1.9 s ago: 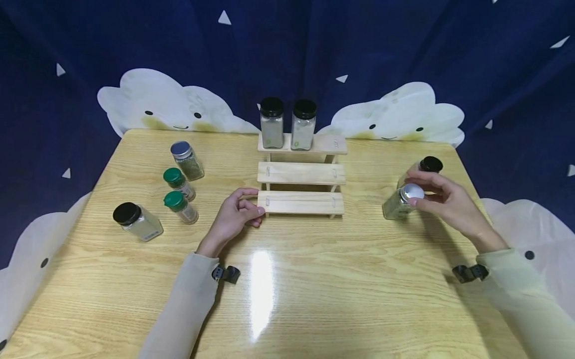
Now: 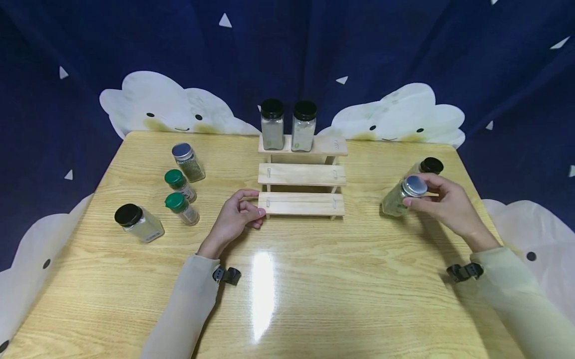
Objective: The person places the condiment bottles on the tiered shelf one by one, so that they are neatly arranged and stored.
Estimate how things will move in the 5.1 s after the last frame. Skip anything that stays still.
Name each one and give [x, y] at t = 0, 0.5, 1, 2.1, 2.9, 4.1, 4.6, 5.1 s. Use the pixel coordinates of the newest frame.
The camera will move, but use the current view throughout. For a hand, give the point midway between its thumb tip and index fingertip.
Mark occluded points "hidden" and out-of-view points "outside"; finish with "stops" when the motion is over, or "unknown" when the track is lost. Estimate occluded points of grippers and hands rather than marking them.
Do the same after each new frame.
silver-lidded jar of green herbs: [402, 196] [402, 189] [395, 178] [383, 147] [369, 128] [345, 123] [342, 125] [339, 126]
right hand: [408, 190] [406, 182] [400, 172] [387, 140] [371, 121] [348, 116] [345, 118] [341, 120]

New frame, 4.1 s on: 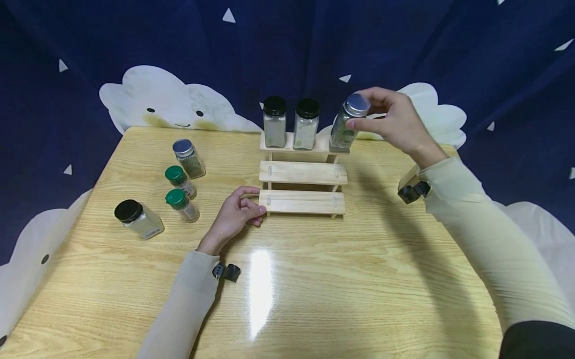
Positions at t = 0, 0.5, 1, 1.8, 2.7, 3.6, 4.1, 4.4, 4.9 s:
right hand: [351, 115] [348, 117] [344, 118] [341, 120] [341, 118] [362, 102] [386, 102] [402, 109] [422, 123]

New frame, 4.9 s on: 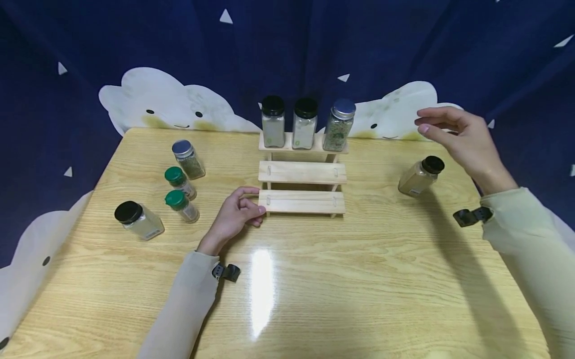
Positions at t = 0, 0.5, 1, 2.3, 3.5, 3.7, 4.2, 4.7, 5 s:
black-lidded jar of tan powder: [420, 176] [420, 176] [420, 176] [421, 175] [421, 175] [422, 171] [419, 164] [412, 163] [404, 163]
right hand: [421, 121] [429, 142] [432, 151] [426, 170] [427, 171] [429, 167] [425, 160] [418, 158] [411, 159]

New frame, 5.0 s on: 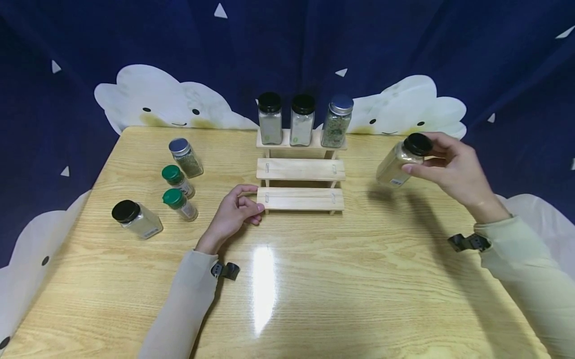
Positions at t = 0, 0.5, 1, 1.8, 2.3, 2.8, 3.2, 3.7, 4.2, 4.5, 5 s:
black-lidded jar of tan powder: [402, 160] [390, 158] [370, 156] [350, 153] [341, 154] [339, 155] stops
right hand: [411, 155] [397, 153] [376, 149] [355, 147] [346, 147] stops

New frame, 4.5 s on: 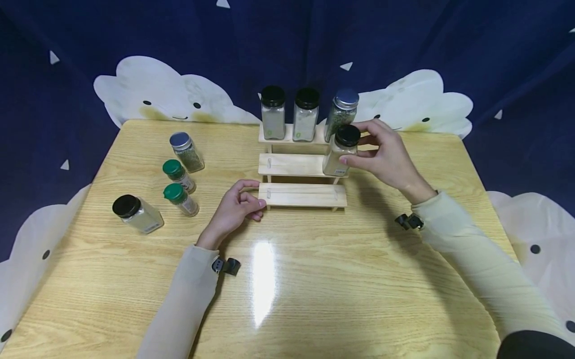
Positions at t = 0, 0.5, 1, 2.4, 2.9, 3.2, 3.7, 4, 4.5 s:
left hand: [265, 194] [265, 194] [265, 193] [265, 193] [264, 193] [263, 197] [249, 201] [231, 200] [153, 188]
right hand: [346, 146] [347, 145] [352, 144] [346, 195] [342, 197] stops

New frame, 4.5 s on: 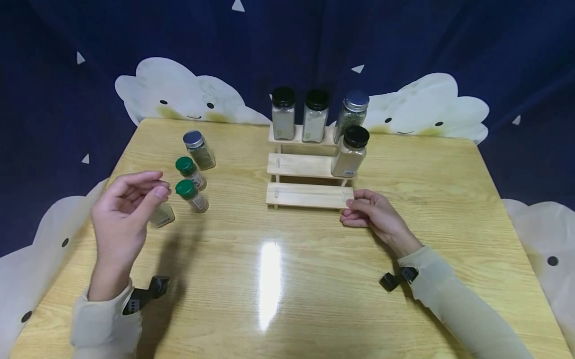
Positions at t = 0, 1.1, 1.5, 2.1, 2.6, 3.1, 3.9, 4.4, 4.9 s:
black-lidded jar of beige powder: [157, 212] [151, 209] [151, 209] [150, 209] [136, 204] [129, 195] [189, 169] [239, 161] [269, 158]
left hand: [165, 182] [157, 201] [163, 204] [163, 206] [148, 201] [143, 193] [200, 171] [253, 163] [281, 160]

